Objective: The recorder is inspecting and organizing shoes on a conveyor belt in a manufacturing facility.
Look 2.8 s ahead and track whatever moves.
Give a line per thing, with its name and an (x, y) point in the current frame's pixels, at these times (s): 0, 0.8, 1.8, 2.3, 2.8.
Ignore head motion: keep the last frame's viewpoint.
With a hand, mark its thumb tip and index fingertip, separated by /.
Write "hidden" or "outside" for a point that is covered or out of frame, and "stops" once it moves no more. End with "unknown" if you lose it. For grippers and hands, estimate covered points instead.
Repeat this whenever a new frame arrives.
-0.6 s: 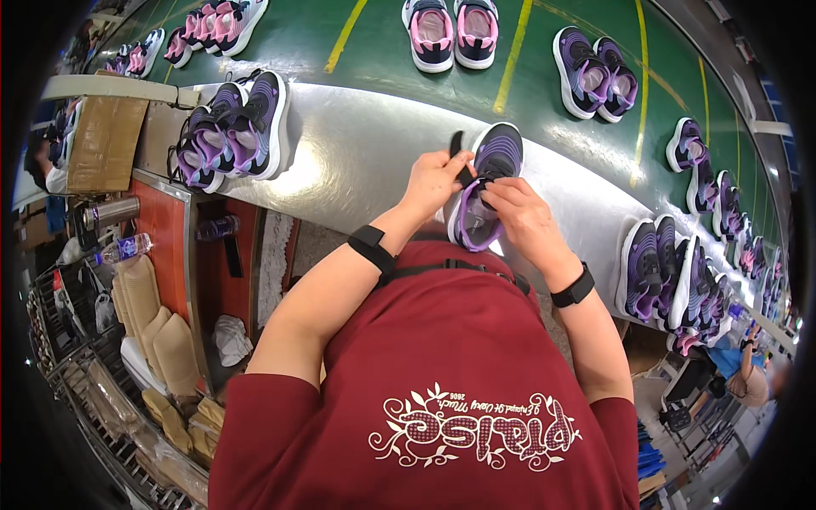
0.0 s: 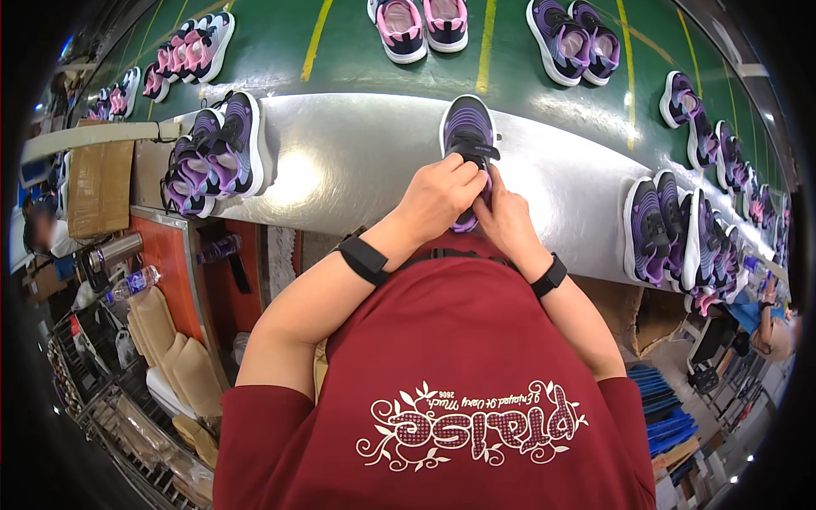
purple and black strap sneaker: (468, 158) (471, 164) (467, 163) (476, 167) (532, 172)
purple and black strap sneaker: (243, 143) (243, 143) (243, 143) (244, 144) (393, 139)
left hand: (463, 194)/(482, 177) (463, 200)/(484, 186) (448, 193)/(464, 177) (254, 190)/(239, 175) (418, 198)/(409, 190)
right hand: (480, 201)/(494, 168) (492, 152)/(499, 174) (484, 177)/(482, 201) (498, 191)/(511, 192) (553, 186)/(562, 162)

